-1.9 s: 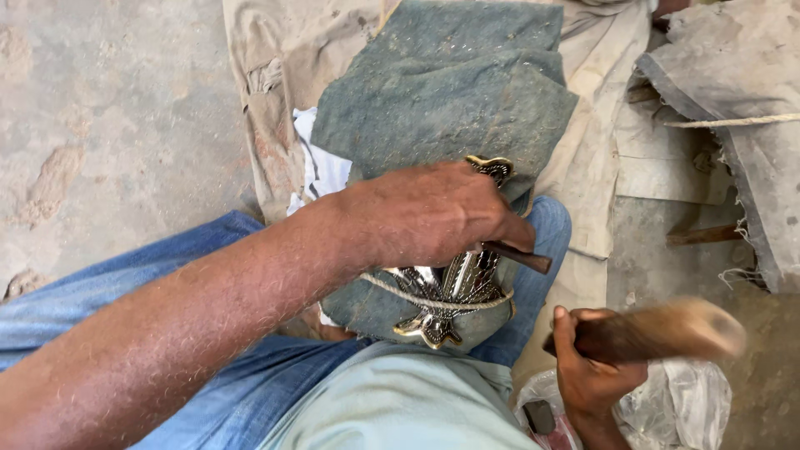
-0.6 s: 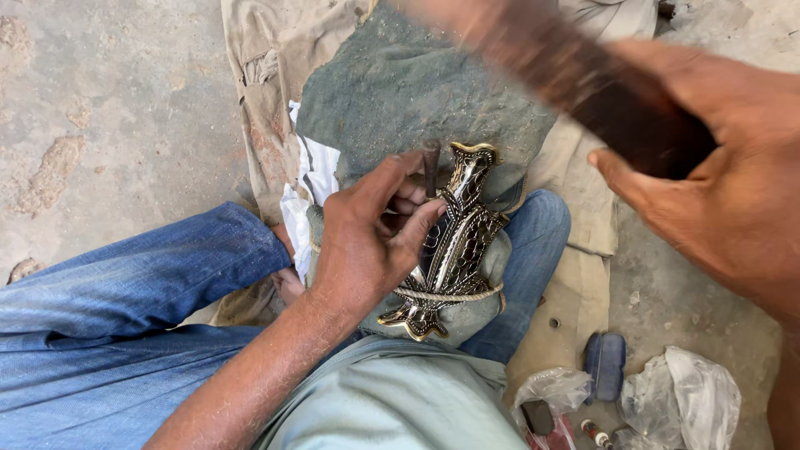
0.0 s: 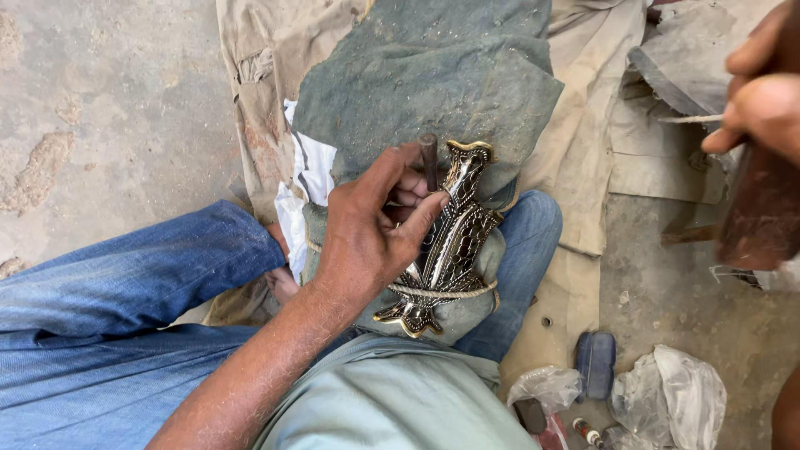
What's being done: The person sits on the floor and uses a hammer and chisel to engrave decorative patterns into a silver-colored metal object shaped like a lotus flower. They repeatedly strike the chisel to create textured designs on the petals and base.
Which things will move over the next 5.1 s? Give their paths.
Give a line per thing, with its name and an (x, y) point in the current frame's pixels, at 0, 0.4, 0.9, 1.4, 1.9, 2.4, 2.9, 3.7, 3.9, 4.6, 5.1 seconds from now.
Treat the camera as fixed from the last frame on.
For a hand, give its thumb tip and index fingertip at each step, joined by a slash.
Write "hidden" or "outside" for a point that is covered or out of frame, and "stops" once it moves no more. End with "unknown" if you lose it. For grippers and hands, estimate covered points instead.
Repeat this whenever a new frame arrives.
wooden mallet stick: (769, 188) (592, 82) (593, 211) (582, 280) (566, 316) (685, 284) (606, 169) (486, 135) (430, 128) (674, 175) (674, 225)
dark metal chisel: (430, 164) (445, 175) (491, 192) (513, 225) (506, 250) (489, 186) (486, 186) (401, 194) (399, 197) (492, 190) (513, 215)
left hand: (444, 204)/(424, 154) (450, 208)/(437, 154) (472, 221)/(496, 167) (484, 238)/(524, 209) (491, 243)/(526, 246) (472, 219)/(495, 171) (465, 216)/(486, 167) (434, 211)/(407, 217) (434, 213)/(408, 217) (475, 222)/(497, 167) (492, 237)/(523, 195)
right hand: (691, 115)/(696, 93) (616, 186)/(635, 151) (610, 270)/(626, 243) (565, 317)/(590, 311) (535, 322)/(562, 324) (585, 317)/(625, 283) (642, 238)/(657, 188) (617, 173)/(574, 89) (603, 183)/(578, 97) (598, 260)/(621, 231) (602, 273)/(615, 246)

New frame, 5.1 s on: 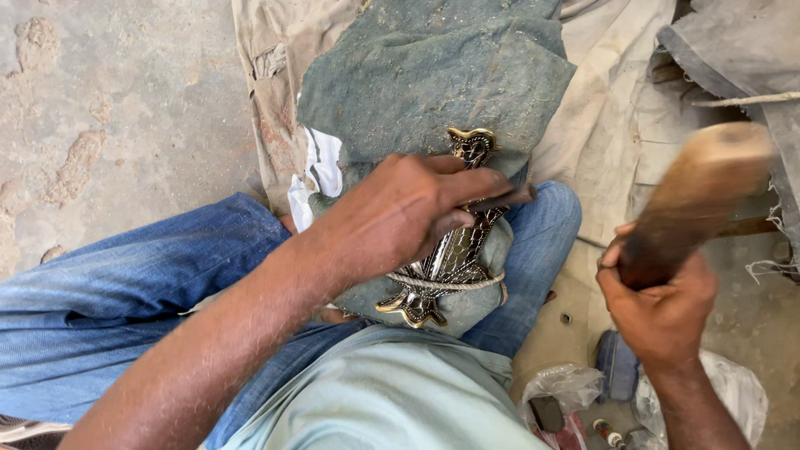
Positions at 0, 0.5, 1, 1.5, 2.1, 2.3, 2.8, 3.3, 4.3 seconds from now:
wooden mallet stick: (688, 210) (719, 210) (520, 129) (531, 147) (554, 279) (632, 256) (698, 254) (664, 279) (699, 130)
dark metal chisel: (500, 200) (476, 175) (416, 181) (391, 200) (424, 197) (474, 195) (490, 202) (509, 246) (451, 200)
left hand: (480, 224)/(511, 179) (458, 210)/(480, 157) (435, 213)/(414, 174) (416, 212)/(387, 199) (427, 225)/(432, 188) (456, 228)/(479, 173) (467, 225)/(496, 174) (477, 230)/(526, 235) (434, 226)/(449, 179)
right hand: (609, 263)/(622, 234) (635, 221)/(678, 189) (646, 171)/(600, 98) (664, 174)/(617, 90) (519, 300)/(536, 272) (569, 294)/(591, 265) (599, 256)/(634, 226) (565, 296)/(582, 294) (599, 212)/(619, 185)

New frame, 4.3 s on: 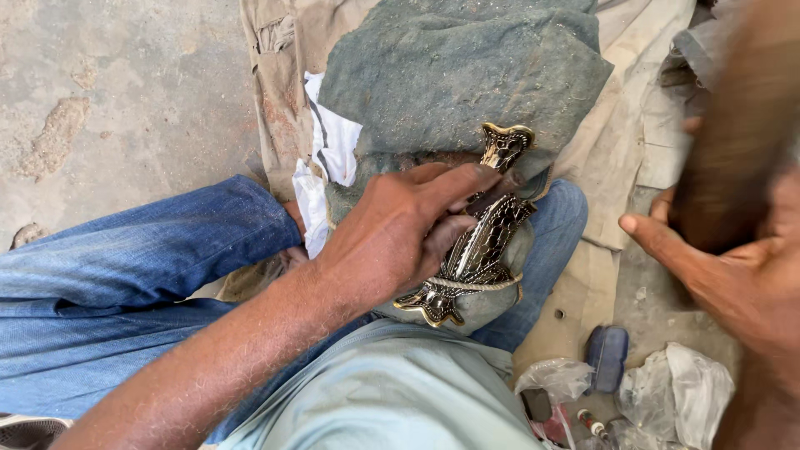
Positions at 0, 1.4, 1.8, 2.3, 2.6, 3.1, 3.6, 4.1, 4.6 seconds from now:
wooden mallet stick: (738, 138) (705, 233) (595, 293) (599, 308) (613, 337) (714, 122) (428, 80) (568, 125) (657, 272)
dark metal chisel: (491, 195) (525, 220) (528, 247) (528, 254) (515, 259) (398, 188) (413, 178) (427, 185) (516, 221)
left hand: (469, 220)/(493, 173) (490, 229)/(537, 199) (491, 231)/(553, 227) (499, 245)/(552, 245) (481, 233)/(541, 242) (426, 206)/(396, 188) (433, 211)/(406, 175) (443, 218)/(430, 166) (484, 222)/(538, 200)
right hand: (625, 213)/(647, 188) (598, 307)/(629, 269) (573, 327)/(593, 317) (568, 328)/(589, 323) (550, 321)/(573, 320) (624, 226)/(662, 144) (563, 132)/(505, 48) (641, 190)/(611, 97) (590, 330)/(626, 301)

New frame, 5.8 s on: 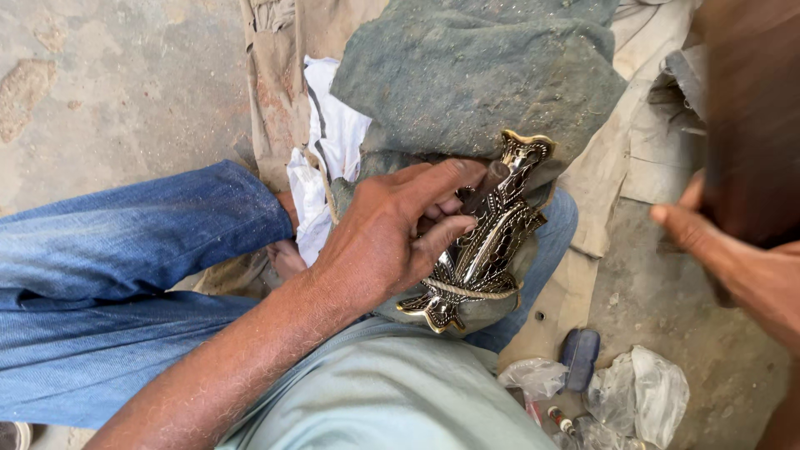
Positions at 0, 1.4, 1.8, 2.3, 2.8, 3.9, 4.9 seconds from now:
wooden mallet stick: (756, 131) (660, 289) (758, 251) (624, 100) (679, 33) (642, 148) outside
dark metal chisel: (484, 189) (515, 237) (498, 198) (454, 178) (391, 179) (464, 179) (388, 163)
left hand: (468, 226)/(480, 174) (488, 245)/(538, 220) (477, 223)/(507, 175) (451, 213)/(450, 163) (424, 199)/(392, 186) (458, 214)/(455, 160) (420, 189)/(391, 164)
right hand: (649, 237)/(640, 174) (601, 331)/(660, 290) (668, 284)/(700, 271) (663, 203)/(660, 131) (671, 126)/(680, 92) (683, 216)/(682, 160) (551, 65)/outside

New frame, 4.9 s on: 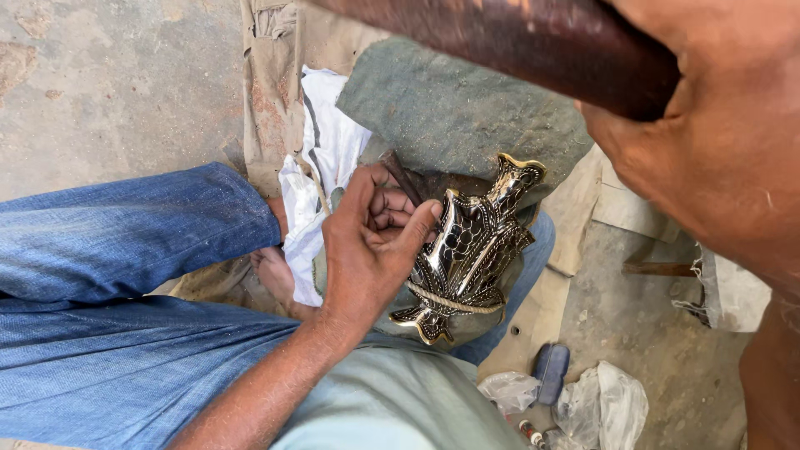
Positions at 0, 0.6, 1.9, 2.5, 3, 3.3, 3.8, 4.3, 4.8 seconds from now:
wooden mallet stick: (525, 37) (590, 158) (707, 271) (658, 201) (725, 112) (680, 53) (673, 128) (723, 309) (692, 364)
dark metal chisel: (402, 179) (465, 187) (509, 220) (485, 181) (426, 164) (426, 164) (490, 179) (525, 227) (519, 217)
left hand: (432, 206)/(405, 179) (466, 224)/(462, 171) (484, 237)/(529, 203) (479, 210)/(497, 162) (450, 196)/(430, 166) (448, 199)/(427, 158) (480, 215)/(492, 159) (491, 237)/(542, 206) (496, 238)/(549, 205)
right hand: (582, 105)/(538, 25) (658, 196)/(634, 141) (615, 307)/(647, 291) (650, 285)/(657, 272) (681, 204)/(684, 156) (640, 121)/(620, 43) (658, 239)/(647, 174) (618, 313)/(673, 279) (605, 332)/(641, 317)

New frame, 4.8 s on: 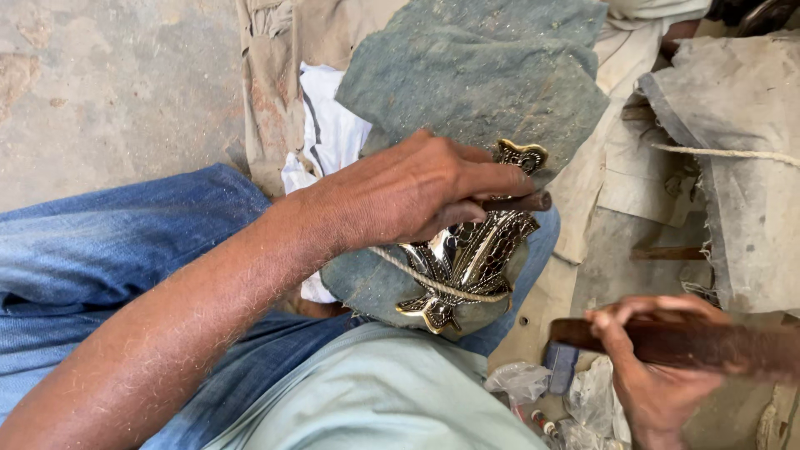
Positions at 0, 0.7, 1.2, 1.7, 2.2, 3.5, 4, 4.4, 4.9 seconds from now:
wooden mallet stick: (694, 346) (593, 273) (729, 307) (733, 255) (762, 180) (577, 247) (518, 289) (504, 285) (501, 284)
dark metal chisel: (515, 204) (504, 216) (510, 169) (523, 193) (497, 163) (507, 198) (307, 174) (301, 204) (296, 214)
left hand: (494, 226)/(544, 190) (480, 209)/(529, 200) (490, 200)/(521, 155) (498, 203)/(539, 174) (483, 194)/(504, 138) (486, 211)/(516, 178) (330, 197)/(308, 174) (323, 217)/(305, 198) (319, 222)/(300, 203)
right hand: (607, 318)/(641, 302) (591, 311)/(620, 298) (660, 305)/(699, 270) (620, 301)/(651, 276) (647, 213)/(676, 210) (596, 287)/(623, 279) (487, 293)/(493, 288) (482, 286)/(484, 284) (478, 286)/(480, 284)

